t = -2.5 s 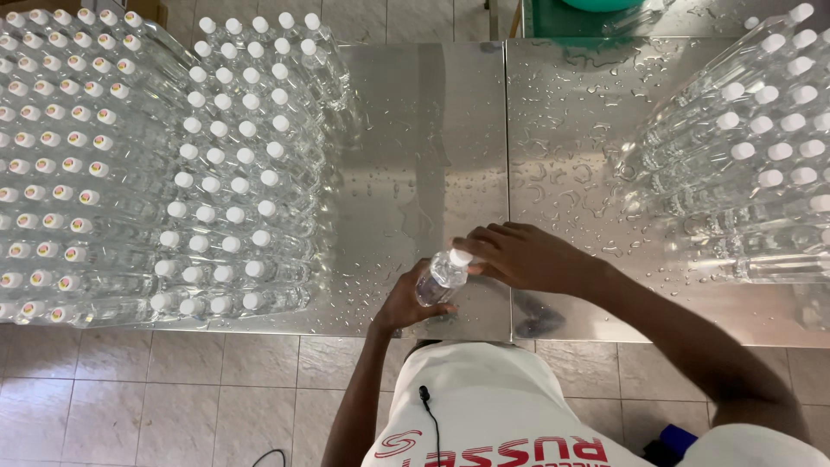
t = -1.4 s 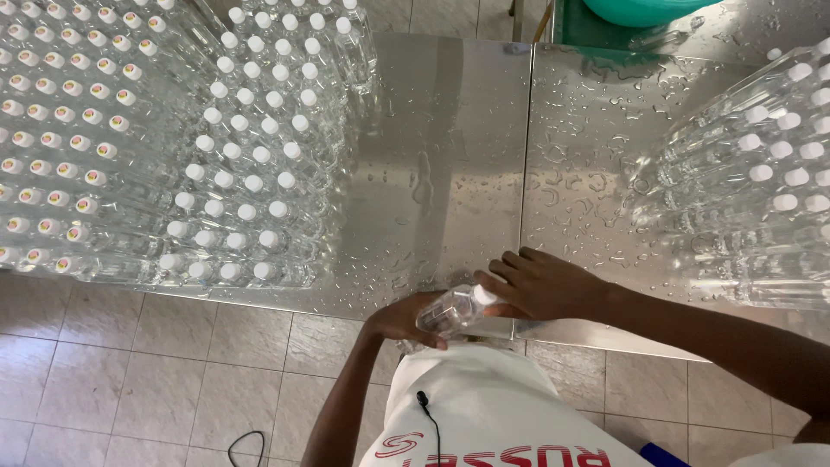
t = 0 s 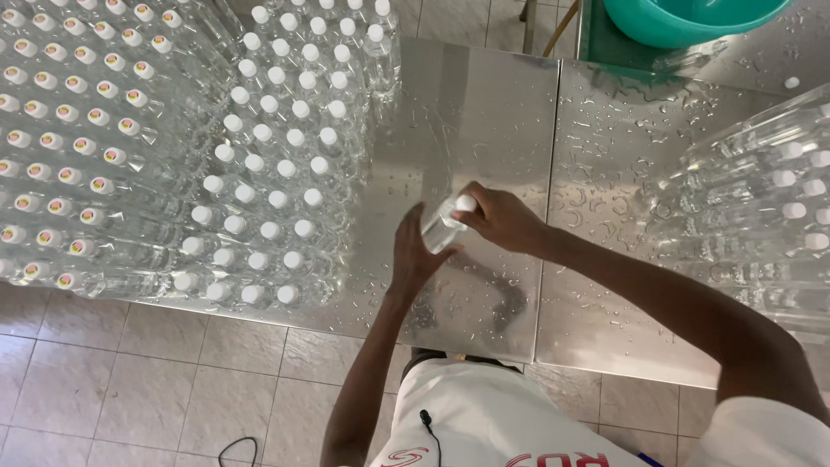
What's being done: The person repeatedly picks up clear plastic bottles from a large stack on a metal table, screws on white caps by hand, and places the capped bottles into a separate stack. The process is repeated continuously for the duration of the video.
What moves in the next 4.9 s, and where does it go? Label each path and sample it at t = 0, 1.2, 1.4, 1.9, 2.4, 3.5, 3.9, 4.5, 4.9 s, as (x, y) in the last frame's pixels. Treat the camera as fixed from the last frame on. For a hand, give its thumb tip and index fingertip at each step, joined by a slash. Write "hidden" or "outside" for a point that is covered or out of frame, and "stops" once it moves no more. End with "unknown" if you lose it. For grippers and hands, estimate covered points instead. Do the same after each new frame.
clear plastic bottle with white cap: (444, 224) (381, 91) stops
clear plastic bottle with white cap: hidden hidden hidden (827, 330) (822, 337) (508, 331) (488, 327) (473, 364) (465, 357)
left hand: (455, 250)/(422, 207) (432, 284)/(414, 259) (433, 287)/(430, 261) (487, 257)/(527, 249) (574, 323)/(576, 310) (508, 350)/(499, 308) (492, 347)/(487, 303) (469, 393)/(487, 356) (461, 374)/(478, 356)
right hand: (454, 214)/(463, 202) (388, 112)/(391, 90) (485, 241)/(464, 236) (777, 332)/(797, 340) (785, 322)/(816, 339) (540, 336)/(524, 308) (513, 314)/(525, 312) (505, 378)/(508, 346) (503, 367)/(508, 333)

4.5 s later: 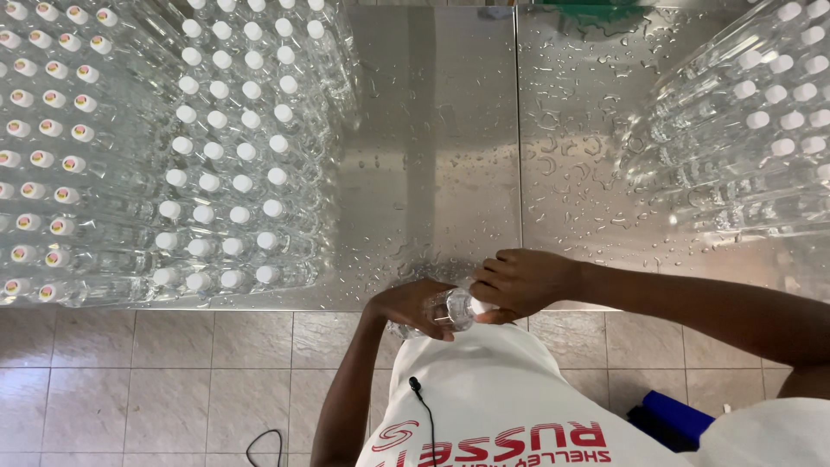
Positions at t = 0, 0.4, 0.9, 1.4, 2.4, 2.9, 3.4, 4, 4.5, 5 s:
clear plastic bottle with white cap: (447, 310) (440, 306) (437, 314) (431, 239) (325, 89) (336, 94) stops
clear plastic bottle with white cap: hidden hidden hidden hidden hidden hidden hidden (771, 214) (549, 240) (444, 252)
left hand: (449, 340)/(465, 303) (442, 324)/(458, 306) (437, 327)/(465, 319) (448, 253)/(437, 218) (390, 289)/(382, 277) (411, 283)/(411, 269) (452, 275)/(453, 262) (546, 287)/(539, 273) (552, 245)/(528, 225) (455, 251)/(449, 247)
right hand: (481, 319)/(482, 290) (476, 308)/(479, 276) (468, 303)/(480, 293) (462, 218)/(473, 232) (305, 71)/(329, 57) (324, 87)/(330, 58) (641, 191)/(638, 181) (741, 210)/(770, 227) (546, 254)/(559, 239) (510, 265)/(501, 242)

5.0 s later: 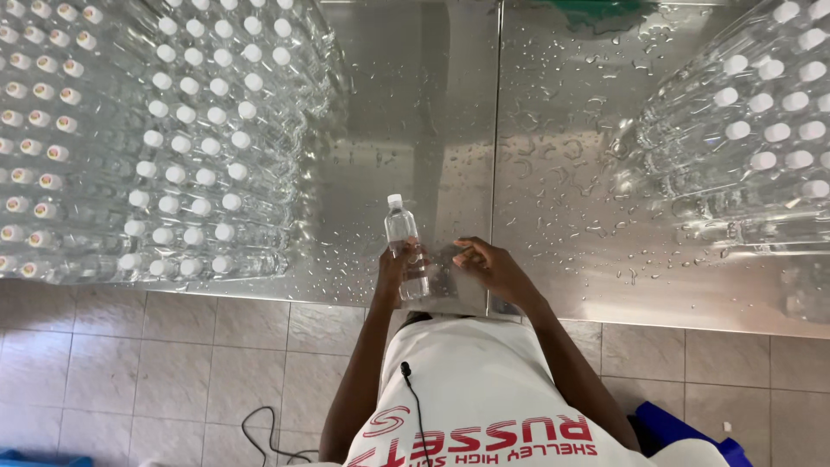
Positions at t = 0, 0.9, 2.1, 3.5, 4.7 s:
clear plastic bottle with white cap: (406, 249) (393, 255) (413, 275) (395, 301) (316, 136)
left hand: (416, 248)/(414, 244) (403, 252)/(404, 250) (428, 304)/(420, 256) (404, 316)/(417, 298) (346, 250)/(325, 224)
right hand: (460, 266)/(455, 242) (447, 264)/(439, 244) (433, 271)/(453, 254) (437, 280)/(452, 279) (304, 114)/(323, 108)

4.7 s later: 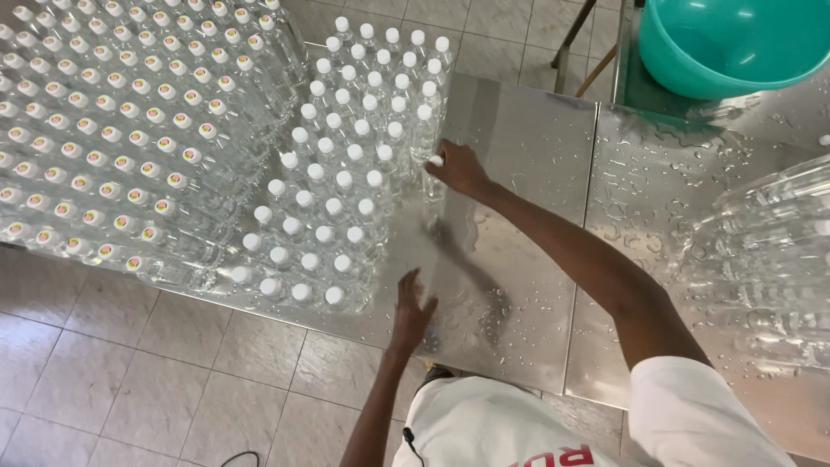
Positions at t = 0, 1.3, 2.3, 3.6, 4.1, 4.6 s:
clear plastic bottle with white cap: (432, 184) (420, 170) stops
clear plastic bottle with white cap: hidden hidden (748, 354) (502, 318) (516, 311) (556, 341)
left hand: (437, 297)/(419, 268) (524, 308)/(517, 285) (631, 352)/(616, 331) (516, 305)/(511, 309) (542, 333)/(517, 283) (560, 373)/(556, 314)
right hand: (423, 162)/(439, 161) (679, 342)/(672, 315) (732, 350)/(761, 364) (562, 331)/(552, 312) (580, 327)/(572, 301) (595, 347)/(614, 335)

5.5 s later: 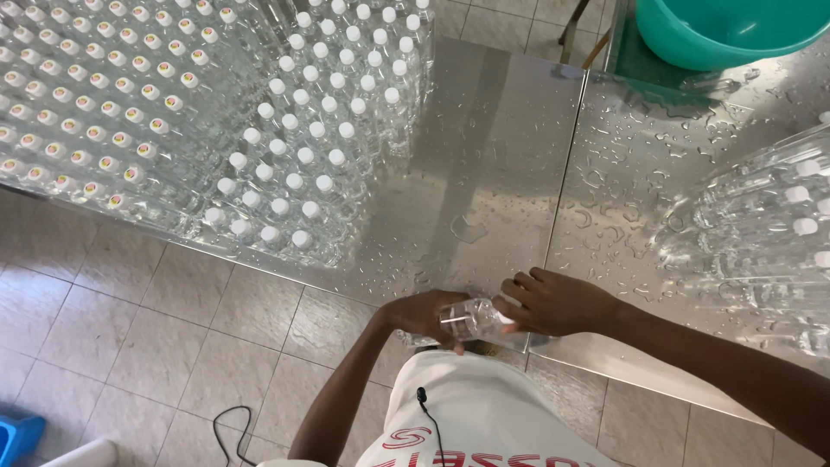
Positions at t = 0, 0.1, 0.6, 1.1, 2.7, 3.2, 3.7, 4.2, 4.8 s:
clear plastic bottle with white cap: (460, 320) (457, 331) (444, 329) (481, 291) (386, 153) stops
clear plastic bottle with white cap: hidden hidden hidden hidden hidden hidden hidden (768, 271) (735, 281)
left hand: (459, 349)/(479, 305) (450, 354)/(476, 313) (443, 345)/(466, 329) (472, 317)/(471, 286) (411, 279)/(399, 257) (437, 286)/(429, 262) (518, 290)/(509, 268) (560, 309)/(555, 286) (544, 321)/(535, 301)
right hand: (508, 331)/(505, 302) (505, 343)/(502, 310) (490, 336)/(495, 300) (503, 279)/(518, 290) (377, 139)/(383, 117) (486, 237)/(473, 229) (558, 285)/(576, 262) (739, 285)/(777, 292) (713, 272)/(748, 291)

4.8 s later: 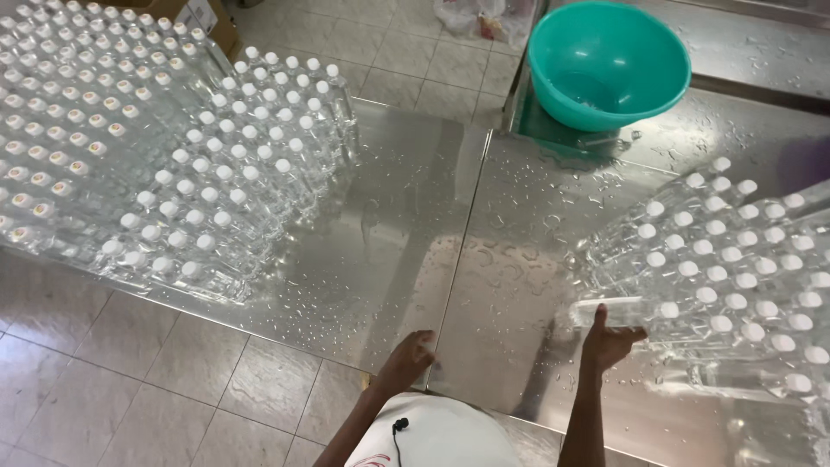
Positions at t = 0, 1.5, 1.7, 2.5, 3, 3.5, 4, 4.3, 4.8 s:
clear plastic bottle with white cap: (620, 313) (323, 332) (310, 342) (324, 343) (316, 352) (338, 334) (329, 356) (337, 364) (367, 293)
left hand: (436, 353)/(435, 334) (337, 359)/(351, 328) (315, 373)/(340, 347) (327, 369)/(356, 342) (312, 378)/(341, 361) (345, 360)/(369, 335) (323, 383)/(343, 378) (330, 380)/(361, 388) (367, 315)/(369, 284)
right hand: (602, 305)/(633, 323) (356, 323)/(356, 305) (351, 343)/(350, 314) (363, 346)/(363, 316) (360, 354)/(360, 324) (372, 316)/(400, 328) (373, 364)/(371, 332) (377, 376)/(386, 349) (394, 274)/(409, 294)

